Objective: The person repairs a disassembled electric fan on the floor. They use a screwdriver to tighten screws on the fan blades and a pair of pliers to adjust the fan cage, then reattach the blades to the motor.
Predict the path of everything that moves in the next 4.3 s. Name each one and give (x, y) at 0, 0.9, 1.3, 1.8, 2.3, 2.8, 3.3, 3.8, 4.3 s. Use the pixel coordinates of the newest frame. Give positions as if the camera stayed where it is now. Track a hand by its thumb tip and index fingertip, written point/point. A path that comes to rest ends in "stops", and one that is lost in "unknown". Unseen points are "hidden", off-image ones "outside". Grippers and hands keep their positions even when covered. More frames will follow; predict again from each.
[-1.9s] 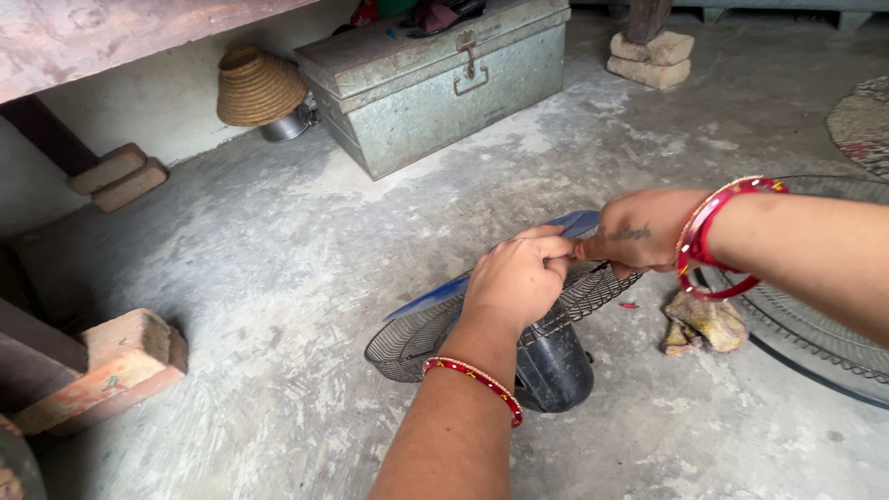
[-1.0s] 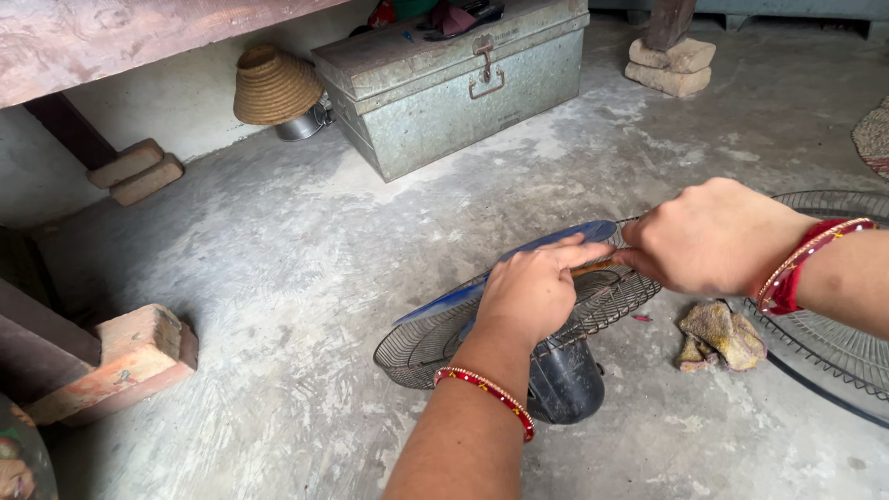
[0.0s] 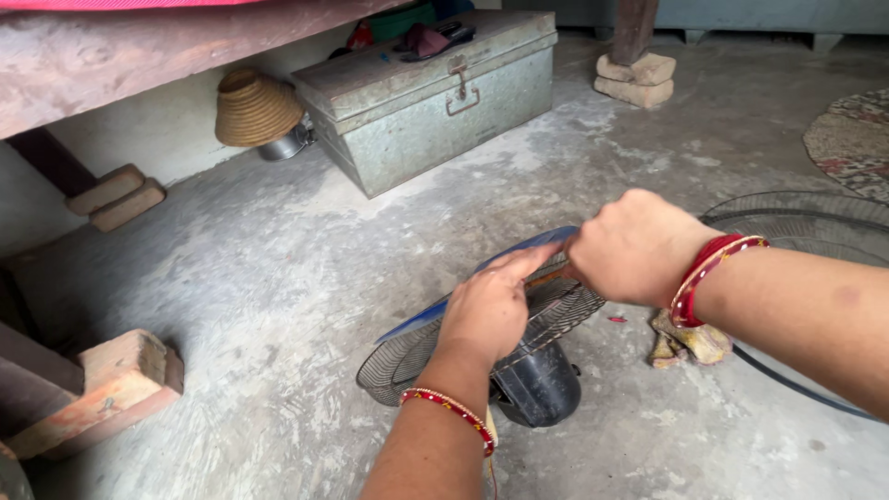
electric fan with blue blades and rear cage: (489, 325) (499, 317) (462, 371) stops
orange screwdriver with green handle: (563, 271) (690, 237) (732, 265) (650, 313) (659, 368) stops
left hand: (513, 280)/(556, 237) (610, 296)/(582, 252) (652, 332)/(653, 279) (619, 357)/(612, 316) (702, 408)/(709, 370) (880, 466)/outside outside outside outside
right hand: (590, 272)/(618, 272) (719, 236)/(716, 229) (756, 295)/(744, 295) (668, 344)/(663, 340) (715, 379)/(702, 366) outside outside outside outside

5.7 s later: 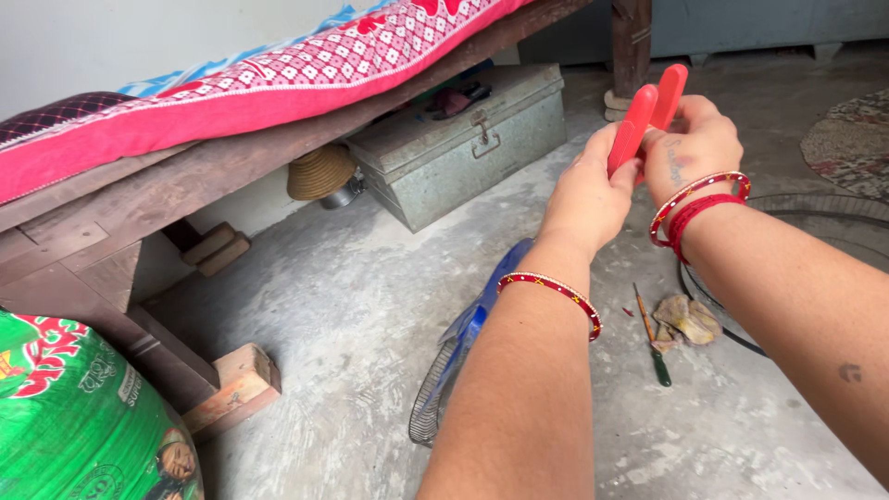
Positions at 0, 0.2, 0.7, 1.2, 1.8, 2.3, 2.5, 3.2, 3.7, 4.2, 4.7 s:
red-handled pliers: (642, 128) (602, 136) (542, 217) (496, 307) (506, 339) (541, 338) (549, 344) (521, 338) (487, 327) (458, 314) (452, 306)
left hand: (633, 164)/(622, 124) (591, 179)/(586, 128) (543, 250)/(539, 205) (505, 329)/(505, 296) (515, 347)/(530, 319) (555, 299)/(564, 319) (558, 324)/(560, 329) (540, 333)/(549, 335) (497, 317)/(528, 331) (470, 300)/(500, 333) (467, 289)/(496, 321)
right hand: (646, 131)/(658, 115) (603, 126)/(608, 105) (559, 212)/(558, 186) (544, 271)/(532, 273) (569, 323)/(564, 334) (609, 334)/(604, 329) (629, 338)/(614, 328) (565, 336)/(580, 353) (521, 324)/(516, 335) (507, 293)/(508, 326) (497, 283)/(507, 317)

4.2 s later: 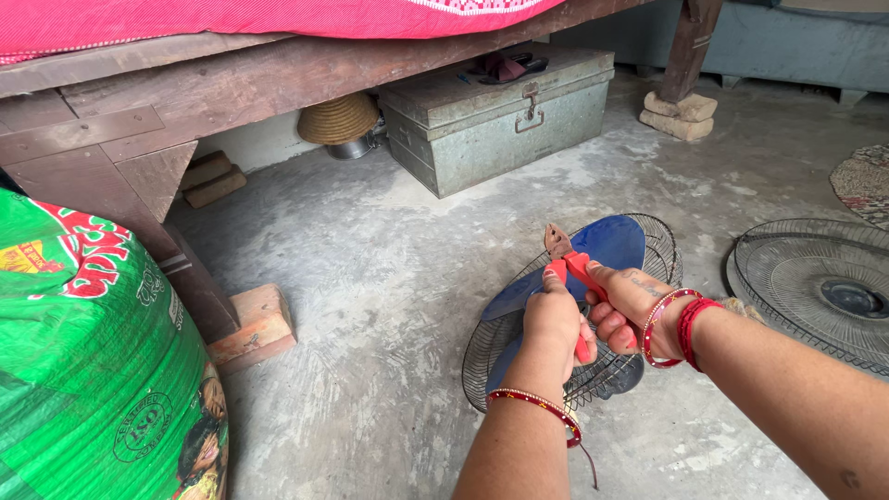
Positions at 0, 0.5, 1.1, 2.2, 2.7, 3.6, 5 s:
red-handled pliers: (572, 278) (575, 268) (580, 278) (563, 257) (560, 247) (543, 255) (636, 278)
left hand: (545, 269)/(577, 306) (544, 256)/(573, 293) (551, 271)/(581, 304) (561, 279)/(546, 270) (543, 266)/(533, 259) (522, 279)/(507, 273) (522, 344)/(522, 332)
right hand: (590, 266)/(594, 299) (589, 253)/(602, 289) (606, 264)/(606, 308) (558, 290)/(583, 289) (563, 286)/(574, 287) (538, 302)/(552, 290) (642, 269)/(635, 281)

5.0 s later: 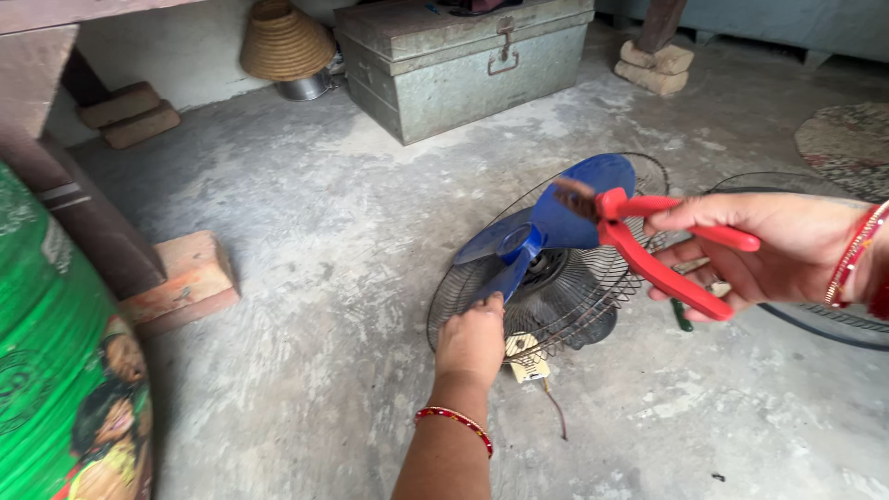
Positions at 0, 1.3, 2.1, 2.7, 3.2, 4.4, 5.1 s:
electric fan with blue blades and rear cage: (545, 264) (544, 256) (544, 292) (584, 296) (615, 300) (687, 293) (665, 298)
red-handled pliers: (632, 229) (609, 227) (621, 246) (662, 245) (664, 253) (707, 267) (726, 274)
left hand: (497, 308)/(497, 295) (592, 287)/(600, 275) (620, 353)/(608, 339) (684, 337)/(675, 318) (628, 262)/(629, 258) (718, 243)/(718, 222) (717, 261)/(710, 241)
right hand: (642, 217)/(629, 233) (614, 261)/(622, 238) (630, 278)/(631, 252) (682, 268)/(674, 260) (699, 273)/(684, 260) (729, 272)/(728, 266) (721, 275)/(719, 280)

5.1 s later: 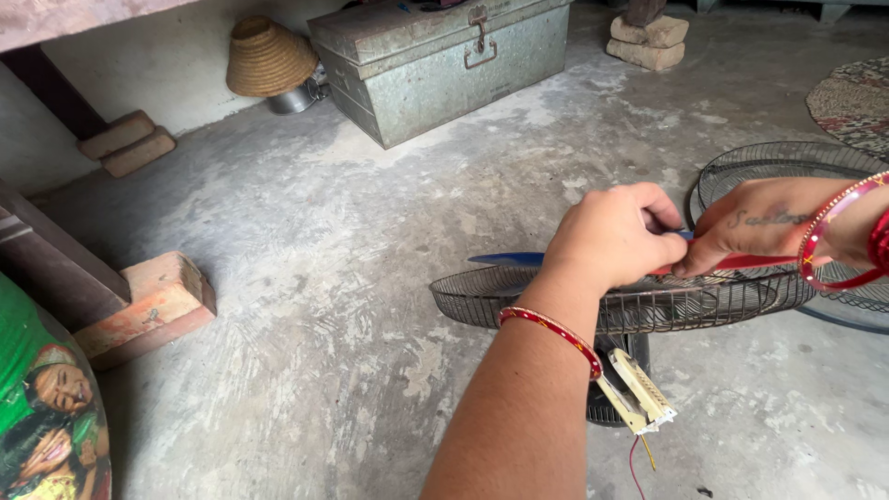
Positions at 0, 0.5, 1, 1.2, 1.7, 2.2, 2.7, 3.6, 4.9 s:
electric fan with blue blades and rear cage: (618, 296) (622, 296) (627, 291) (637, 288) (623, 289) (632, 285) (646, 283) (645, 285) (658, 281)
red-handled pliers: (702, 262) (676, 264) (708, 275) (729, 281) (680, 277) (695, 261) (759, 271) (772, 293) hidden
left hand: (678, 250)/(673, 228) (691, 224)/(696, 209) (742, 227)/(738, 215) (751, 233)/(756, 220) (721, 245)/(738, 225) (692, 222)/(693, 212) (730, 224)/(728, 223) (778, 225)/(763, 225) (796, 232)/(774, 236)
right hand: (693, 264)/(697, 269) (691, 280)/(712, 266) (728, 289)/(749, 283) (721, 284)/(740, 281) (703, 295)/(721, 298) (690, 284)/(721, 282) (729, 285)/(746, 278) (738, 304)/(756, 303) (719, 294)/(749, 324)

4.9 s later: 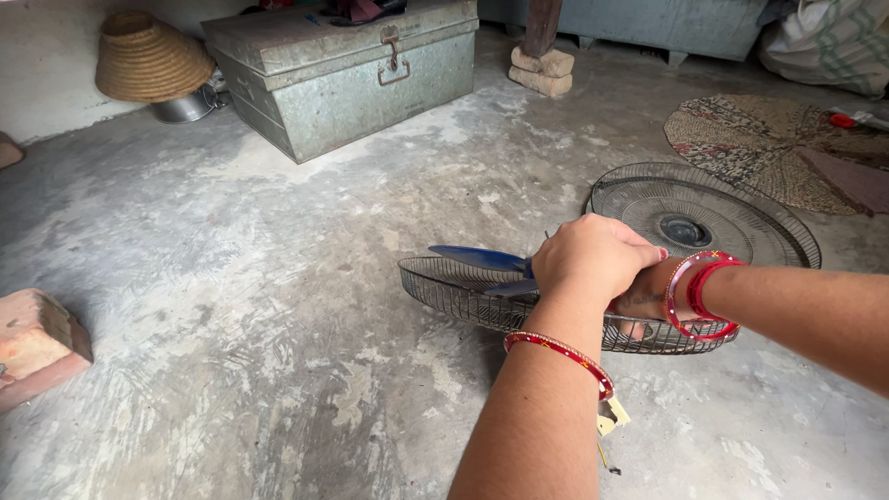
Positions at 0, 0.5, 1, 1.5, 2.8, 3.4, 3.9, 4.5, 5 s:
electric fan with blue blades and rear cage: (558, 301) (554, 298) (554, 300) (555, 300) (541, 311) (548, 305) stops
red-handled pliers: hidden hidden hidden (641, 298) (628, 293) (637, 292) (631, 297) (635, 285) (639, 273)
left hand: (661, 254)/(646, 257) (662, 248)/(647, 252) (651, 239)/(639, 246) (647, 235)/(639, 247) (628, 235)/(619, 256) (642, 225)/(627, 236) (636, 230)/(622, 247) (653, 243)/(634, 246) (642, 247)/(627, 258)
right hand: (607, 308)/(631, 332) (616, 307)/(634, 320) (613, 315)/(632, 307) (604, 301)/(627, 302) (598, 287)/(599, 307) (602, 275)/(620, 285) (606, 286)/(602, 302) (607, 317)/(615, 324) (657, 309)/(669, 289)

